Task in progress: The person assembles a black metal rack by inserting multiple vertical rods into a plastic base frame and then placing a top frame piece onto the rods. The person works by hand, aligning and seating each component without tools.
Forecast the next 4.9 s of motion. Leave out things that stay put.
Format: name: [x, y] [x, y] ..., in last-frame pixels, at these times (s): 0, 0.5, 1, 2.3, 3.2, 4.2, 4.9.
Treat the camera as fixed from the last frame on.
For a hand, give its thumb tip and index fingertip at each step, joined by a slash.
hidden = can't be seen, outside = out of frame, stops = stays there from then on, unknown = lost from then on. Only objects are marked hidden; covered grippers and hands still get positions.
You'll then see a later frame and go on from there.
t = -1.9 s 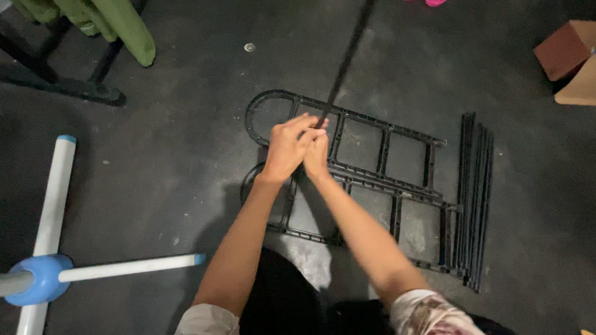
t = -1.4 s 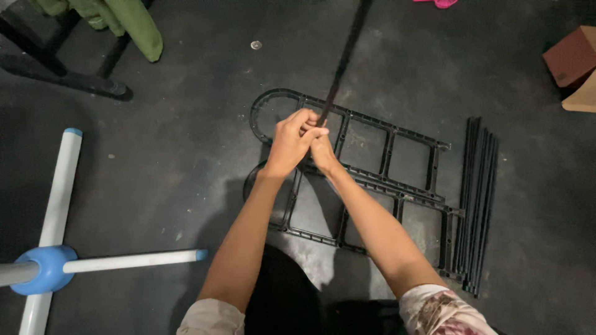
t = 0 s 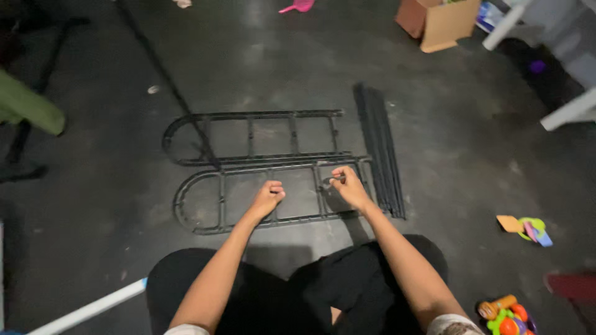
black metal rod: hidden hidden [386, 148] [322, 130] [264, 89] [241, 75] [252, 74]
left hand: [284, 193]/[280, 183] [308, 191]/[308, 184] [317, 194]/[319, 187] [238, 175]/[240, 167] [243, 159]/[239, 149] [249, 103]/[255, 123] [257, 101]/[262, 122]
right hand: [332, 181]/[335, 173] [377, 194]/[382, 184] [379, 192]/[383, 186] [290, 176]/[294, 170] [262, 167]/[264, 162] [264, 168]/[266, 166] [264, 171]/[268, 167]

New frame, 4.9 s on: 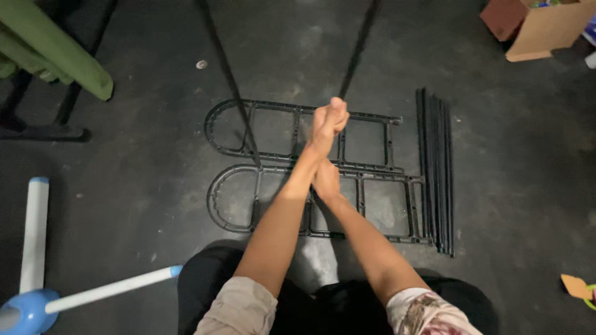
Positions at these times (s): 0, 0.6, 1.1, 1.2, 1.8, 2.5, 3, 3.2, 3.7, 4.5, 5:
black metal rod: [349, 74] [383, 93] [404, 111] stops
black metal rod: hidden hidden hidden hidden [494, 183] [511, 160] [492, 144] [491, 143] [486, 142] [464, 135] [504, 135]
black arched plastic rack frame: [311, 202] [311, 202] [311, 202] [311, 202] [311, 202] [305, 207] [313, 214] [314, 214] [315, 215] [323, 211] [323, 211]
left hand: [334, 100]/[331, 123] [335, 113]/[336, 122] [349, 187]/[334, 169] [352, 190]/[341, 172] [365, 226]/[355, 198] [357, 233]/[354, 204] [350, 195]/[350, 176] [347, 194]/[348, 175] [343, 193]/[344, 177] [354, 185]/[357, 169] [419, 139]/[414, 144]
right hand: [309, 168]/[314, 165] [338, 182]/[344, 165] [420, 208]/[423, 203] [424, 212]/[425, 208] [421, 211]/[426, 211] [397, 197]/[398, 191] [372, 180]/[375, 172] [369, 182]/[371, 175] [367, 182]/[371, 177] [369, 187]/[368, 175] [368, 184]/[366, 179]

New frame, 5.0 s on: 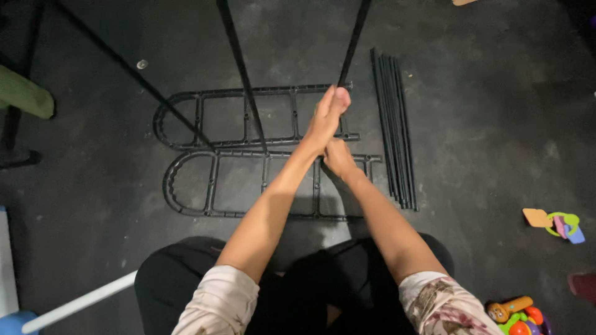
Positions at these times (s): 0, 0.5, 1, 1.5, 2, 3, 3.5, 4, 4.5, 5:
black metal rod: [346, 70] [348, 56] [328, 44] [344, 81] [333, 55] [362, 81] stops
black metal rod: hidden hidden hidden hidden hidden hidden [390, 122] [386, 121] [370, 94] [334, 80]
left hand: [345, 96]/[346, 102] [337, 101]/[342, 109] [327, 94]/[331, 108] [339, 106]/[341, 107] [330, 88]/[333, 106] [322, 166]/[314, 150] [327, 180]/[327, 166] [324, 178]/[326, 166] [347, 143]/[345, 134] [363, 121]/[344, 114]
right hand: [326, 151]/[323, 147] [317, 151]/[319, 143] [323, 152]/[319, 146] [319, 147]/[323, 144] [323, 151]/[321, 145] [362, 192]/[364, 180] [390, 176]/[399, 161] [387, 170]/[387, 164] [359, 170]/[367, 156] [355, 166]/[365, 152]

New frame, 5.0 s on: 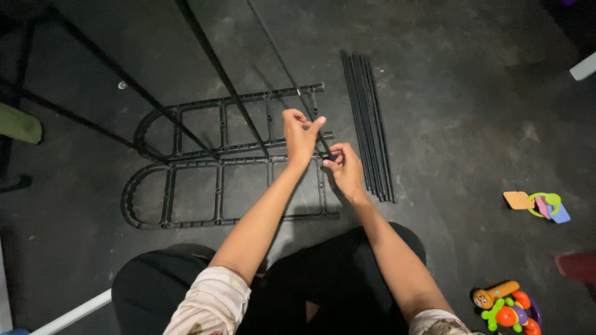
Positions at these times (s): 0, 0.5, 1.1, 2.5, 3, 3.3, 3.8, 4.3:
black metal rod: [292, 82] [298, 72] [305, 73] [341, 66] [338, 67] [346, 69] [357, 105] [350, 70]
left hand: [324, 119]/[304, 114] [316, 111]/[312, 103] [318, 120]/[313, 112] [328, 123]/[326, 112] [326, 122]/[325, 112] [327, 165]/[312, 145] [326, 203]/[325, 164] [326, 202]/[324, 164]
right hand: [324, 164]/[332, 149] [339, 152]/[342, 144] [339, 152]/[341, 144] [320, 76]/[325, 98] [317, 74]/[322, 95] [321, 83]/[325, 104] [325, 110]/[329, 131] [330, 59]/[337, 82]

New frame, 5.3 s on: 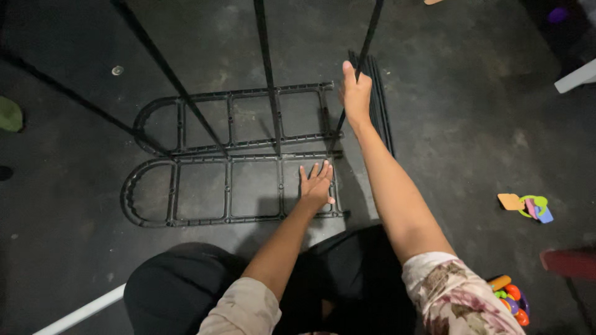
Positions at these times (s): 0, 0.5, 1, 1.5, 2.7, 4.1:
black metal rod: [358, 74] [382, 100] [373, 65] [381, 74] [370, 62] [370, 62]
black metal rod: hidden hidden hidden hidden [375, 119] [377, 85]
black arched plastic rack frame: [229, 190] [233, 189] [232, 186] [236, 187] [247, 179] [240, 179]
left hand: [333, 203]/[329, 165] [334, 204]/[333, 166] [334, 203]/[333, 166] [339, 203]/[335, 169] [336, 198]/[343, 187] [263, 197]/[263, 182]
right hand: [348, 65]/[350, 86] [358, 106]/[357, 127] [355, 72]/[355, 96] [361, 83]/[359, 105] [382, 174]/[393, 164] [360, 156]/[361, 147]

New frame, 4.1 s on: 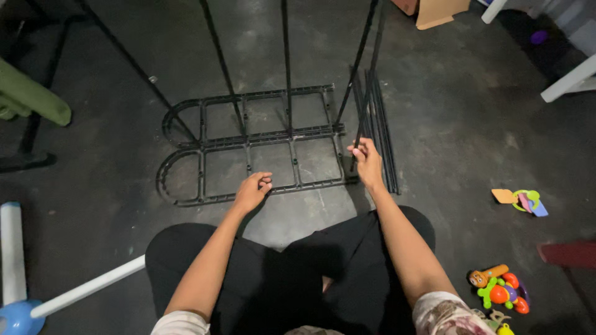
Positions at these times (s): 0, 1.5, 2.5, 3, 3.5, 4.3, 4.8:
black metal rod: [369, 88] [348, 87] [389, 100] [362, 85] [386, 98] [375, 90] [357, 80]
left hand: [269, 186]/[269, 174] [354, 79]/[355, 97] [388, 100]/[383, 99] [367, 79]/[366, 98] [383, 98]/[381, 105] [374, 91]/[371, 106] [358, 78]/[358, 98]
right hand: [356, 151]/[357, 143] [342, 147]/[343, 142] [342, 153]/[345, 149] [343, 152]/[346, 151] [341, 152]/[344, 151] [345, 151]/[346, 151] [345, 149]/[344, 141]

